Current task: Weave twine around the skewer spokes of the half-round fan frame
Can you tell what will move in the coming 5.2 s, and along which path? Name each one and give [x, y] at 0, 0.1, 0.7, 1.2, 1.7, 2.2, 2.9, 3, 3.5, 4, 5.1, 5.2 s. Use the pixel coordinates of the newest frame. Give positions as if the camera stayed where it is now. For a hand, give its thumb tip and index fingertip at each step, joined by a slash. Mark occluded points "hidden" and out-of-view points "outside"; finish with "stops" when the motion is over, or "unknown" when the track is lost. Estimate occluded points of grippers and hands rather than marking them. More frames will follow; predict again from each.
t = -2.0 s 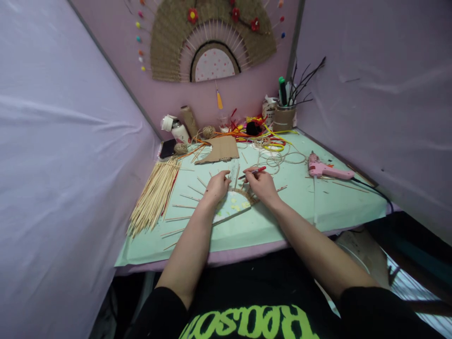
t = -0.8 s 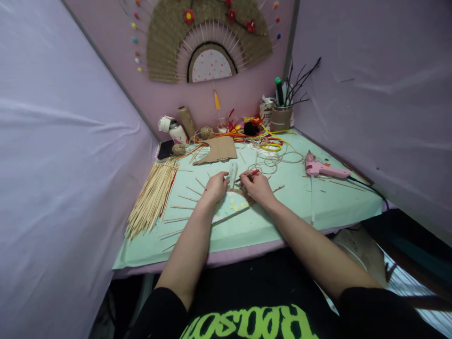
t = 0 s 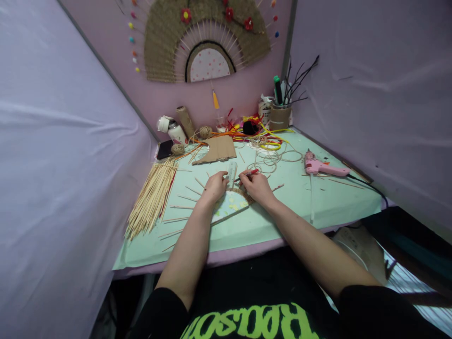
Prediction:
red pen: [248, 176] [248, 176] [248, 176] [248, 176] [248, 176] [248, 176] [256, 171] [259, 170] [267, 160] [263, 148] [240, 192] [250, 181]
clear plastic ruler: [232, 175] [232, 175] [232, 175] [232, 174] [231, 174] [231, 175] [207, 151] [213, 151] [229, 169] [231, 184] [224, 176] [224, 175]
half-round fan frame with skewer spokes: [227, 204] [227, 204] [227, 204] [227, 204] [227, 204] [227, 204] [227, 204] [227, 204] [227, 204] [227, 204] [216, 212] [218, 209]
loose length of jute twine: [268, 160] [268, 160] [268, 160] [268, 160] [268, 160] [268, 160] [268, 160] [268, 160] [263, 163] [276, 151] [276, 155] [276, 155]
left hand: [227, 180]/[227, 173] [227, 180]/[227, 173] [227, 180]/[227, 173] [227, 180]/[227, 173] [227, 180]/[227, 173] [227, 180]/[227, 173] [211, 163]/[204, 154] [216, 166]/[211, 156] [228, 174]/[226, 166] [229, 187]/[226, 181] [222, 176]/[223, 169] [222, 178]/[223, 171]
right hand: [242, 175]/[239, 185] [242, 176]/[239, 185] [242, 175]/[239, 185] [242, 175]/[240, 185] [243, 176]/[240, 186] [242, 176]/[240, 186] [249, 169]/[245, 169] [254, 168]/[249, 165] [269, 162]/[261, 157] [263, 150]/[259, 146] [232, 206]/[226, 195] [237, 189]/[236, 186]

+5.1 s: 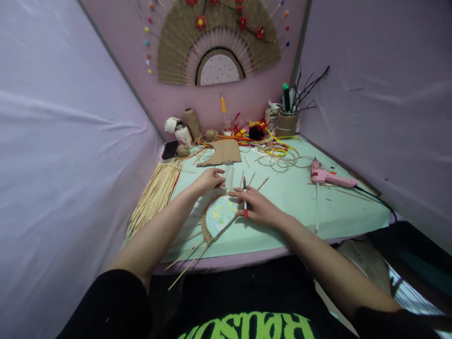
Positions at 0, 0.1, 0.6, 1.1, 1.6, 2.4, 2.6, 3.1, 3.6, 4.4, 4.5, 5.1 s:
red pen: [245, 197] [256, 186] [251, 188] [251, 188] [249, 176] [246, 178] [246, 179] [246, 179] [246, 179] [246, 178] [246, 178] [259, 172]
right hand: [236, 210]/[231, 198] [243, 194]/[241, 190] [243, 181]/[237, 183] [242, 182]/[237, 182] [243, 173]/[239, 178] [242, 178]/[239, 183] [242, 177]/[239, 183] [242, 178]/[239, 182] [242, 178]/[239, 183] [242, 178]/[239, 183] [242, 178]/[239, 183] [252, 168]/[251, 172]

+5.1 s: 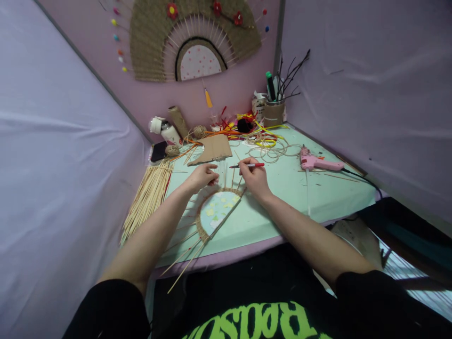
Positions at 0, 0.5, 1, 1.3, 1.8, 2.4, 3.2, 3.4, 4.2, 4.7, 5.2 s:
red pen: [248, 166] [258, 180] [255, 181] [250, 176] [248, 177] [247, 178] [247, 177] [247, 178] [248, 177] [250, 176] [262, 184]
clear plastic ruler: [220, 173] [230, 176] [231, 174] [230, 174] [230, 174] [230, 175] [230, 175] [230, 175] [230, 175] [231, 174] [237, 177]
left hand: [219, 176]/[219, 168] [227, 181]/[228, 172] [227, 181]/[228, 173] [228, 182]/[228, 174] [226, 181]/[227, 174] [228, 181]/[227, 173] [229, 181]/[227, 174] [229, 181]/[227, 174] [227, 181]/[227, 174] [227, 181]/[227, 174] [232, 179]/[233, 170]
right hand: [241, 163]/[240, 167] [250, 178]/[249, 182] [247, 180]/[246, 184] [244, 176]/[242, 178] [243, 177]/[241, 180] [242, 177]/[239, 182] [242, 177]/[240, 182] [242, 177]/[239, 181] [242, 177]/[240, 182] [244, 176]/[242, 180] [255, 180]/[252, 185]

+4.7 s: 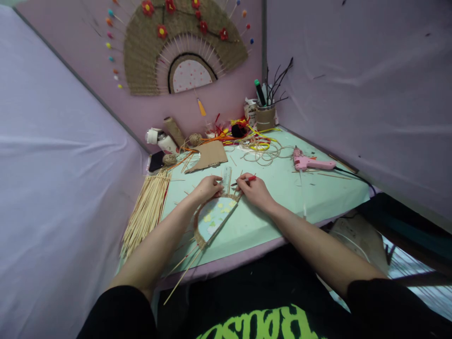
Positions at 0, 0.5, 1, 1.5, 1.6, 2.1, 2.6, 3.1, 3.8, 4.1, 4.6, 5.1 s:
red pen: [244, 181] [257, 187] [255, 191] [257, 186] [254, 186] [254, 187] [252, 188] [253, 189] [253, 188] [253, 188] [258, 186] [246, 203]
clear plastic ruler: [227, 180] [233, 182] [234, 182] [236, 181] [236, 181] [237, 181] [237, 181] [238, 181] [237, 181] [237, 181] [237, 180] [232, 180]
left hand: [224, 187]/[223, 179] [227, 184]/[229, 176] [228, 187]/[230, 178] [230, 187]/[231, 180] [230, 187]/[232, 180] [233, 187]/[233, 181] [232, 187]/[233, 181] [230, 187]/[233, 181] [231, 187]/[233, 181] [231, 187]/[233, 181] [231, 187]/[233, 181] [227, 186]/[229, 180]
right hand: [239, 181]/[237, 185] [249, 185]/[247, 190] [249, 189]/[246, 193] [250, 185]/[247, 187] [249, 185]/[246, 188] [248, 185]/[245, 190] [247, 185]/[244, 191] [248, 185]/[245, 190] [247, 185]/[244, 190] [247, 185]/[245, 190] [252, 182]/[248, 183] [238, 202]/[235, 200]

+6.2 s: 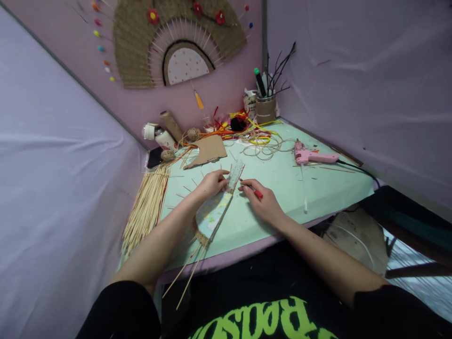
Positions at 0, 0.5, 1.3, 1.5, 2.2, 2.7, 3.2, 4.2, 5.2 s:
red pen: [252, 189] [253, 188] [257, 185] [257, 180] [253, 182] stops
right hand: [245, 187]/[241, 185] [245, 187]/[241, 185] [250, 180]/[244, 182] [252, 176]/[245, 182] [247, 179]/[241, 184] stops

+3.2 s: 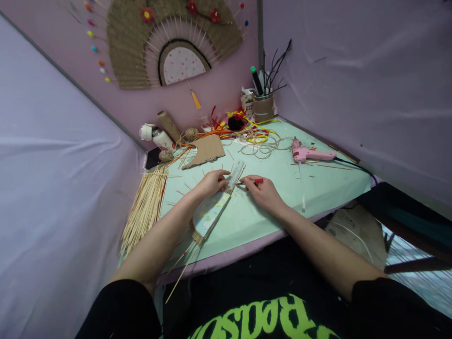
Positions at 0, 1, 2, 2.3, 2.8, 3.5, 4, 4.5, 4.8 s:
clear plastic ruler: [235, 175] [235, 175] [235, 175] [235, 175] [235, 175] [235, 175] [235, 175] [233, 175] [211, 165]
left hand: [227, 182]/[231, 174] [228, 181]/[231, 174] [228, 182]/[231, 174] [228, 182]/[231, 174] [228, 182]/[231, 174] [228, 182]/[231, 174] [228, 182]/[231, 174] [227, 181]/[230, 174] [208, 172]/[209, 162]

